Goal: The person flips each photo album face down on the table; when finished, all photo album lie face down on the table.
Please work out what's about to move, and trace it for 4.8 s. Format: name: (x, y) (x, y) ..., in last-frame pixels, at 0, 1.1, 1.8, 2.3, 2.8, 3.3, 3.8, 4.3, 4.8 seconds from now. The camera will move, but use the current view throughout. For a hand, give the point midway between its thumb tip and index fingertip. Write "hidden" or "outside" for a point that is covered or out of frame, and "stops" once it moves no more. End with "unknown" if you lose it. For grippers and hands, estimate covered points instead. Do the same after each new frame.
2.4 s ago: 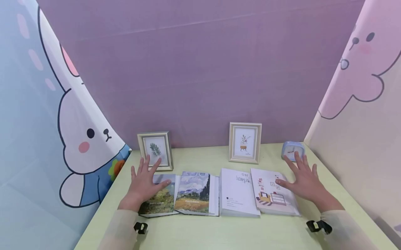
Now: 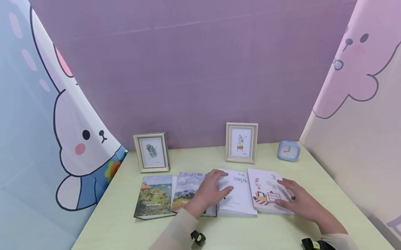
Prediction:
pink-spined album with room illustration: (269, 190) (269, 190) (270, 189) (270, 186) (267, 185) (267, 184) (270, 184) (274, 184) (277, 185)
left hand: (229, 181) (254, 192) (256, 190) (257, 183) (258, 182) (261, 182) (264, 187) (268, 193) (273, 197)
right hand: (276, 192) (276, 195) (275, 195) (274, 191) (273, 190) (271, 188) (275, 184) (283, 180) (288, 179)

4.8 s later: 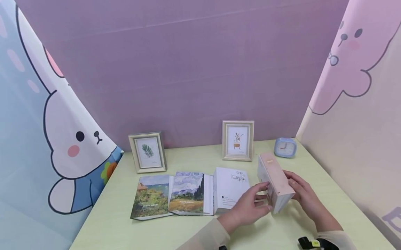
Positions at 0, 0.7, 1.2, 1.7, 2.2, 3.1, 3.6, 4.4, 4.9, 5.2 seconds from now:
left hand: (270, 195) (273, 202) (274, 206) (276, 209) (277, 211) (277, 215) (277, 214) (248, 192) (224, 190) (217, 191)
right hand: (285, 176) (289, 176) (292, 178) (292, 181) (292, 185) (291, 188) (292, 186) (272, 174) (251, 180) (241, 186)

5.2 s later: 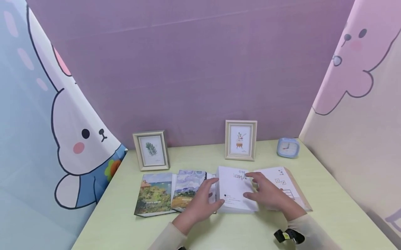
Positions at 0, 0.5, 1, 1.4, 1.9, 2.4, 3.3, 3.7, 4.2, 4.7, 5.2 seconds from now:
white album with black lettering: (237, 190) (237, 190) (237, 189) (236, 189) (236, 189) (235, 187) stops
right hand: (243, 185) (237, 192) (238, 195) (238, 194) (237, 194) (236, 192) (234, 187) (234, 186) (235, 185) (236, 184) (238, 182)

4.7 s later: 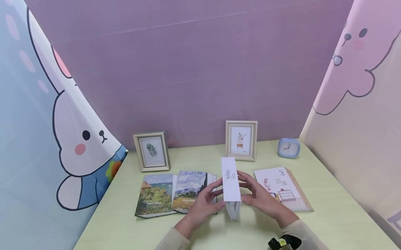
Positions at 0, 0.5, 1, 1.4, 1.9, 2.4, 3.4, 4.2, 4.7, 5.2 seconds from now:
white album with black lettering: (231, 186) (233, 186) (235, 187) (236, 187) (238, 188) (239, 188) (240, 190) stops
left hand: (223, 191) (224, 191) (227, 198) (228, 199) (230, 201) (232, 201) (232, 202) (234, 202) (230, 199) (214, 190)
right hand: (237, 184) (238, 182) (243, 179) (242, 179) (246, 179) (249, 180) (251, 188) (253, 188) (253, 180) (240, 180)

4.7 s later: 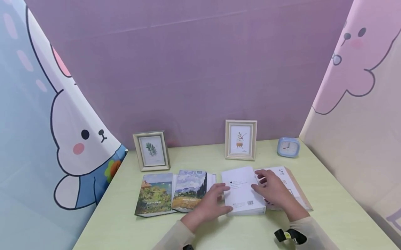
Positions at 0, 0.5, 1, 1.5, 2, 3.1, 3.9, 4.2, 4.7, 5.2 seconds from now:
left hand: (230, 199) (214, 190) (190, 184) (176, 183) (173, 183) (175, 189) (176, 186) (175, 183) stops
right hand: (253, 180) (240, 179) (223, 182) (211, 185) (206, 187) (200, 199) (199, 199) (199, 197) (195, 195) (190, 194)

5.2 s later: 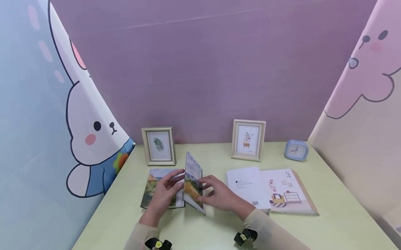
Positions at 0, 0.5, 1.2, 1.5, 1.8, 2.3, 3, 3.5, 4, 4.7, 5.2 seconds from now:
album with wheat field and cypress painting: (194, 183) (191, 183) (199, 183) (202, 184) (204, 185) (205, 187) (207, 188) stops
left hand: (181, 177) (183, 179) (192, 184) (193, 187) (196, 189) (197, 191) (200, 194) (200, 196) stops
right hand: (195, 190) (193, 188) (202, 174) (207, 173) (210, 175) (214, 178) (218, 181) (220, 184) (220, 187) (220, 190) (220, 190)

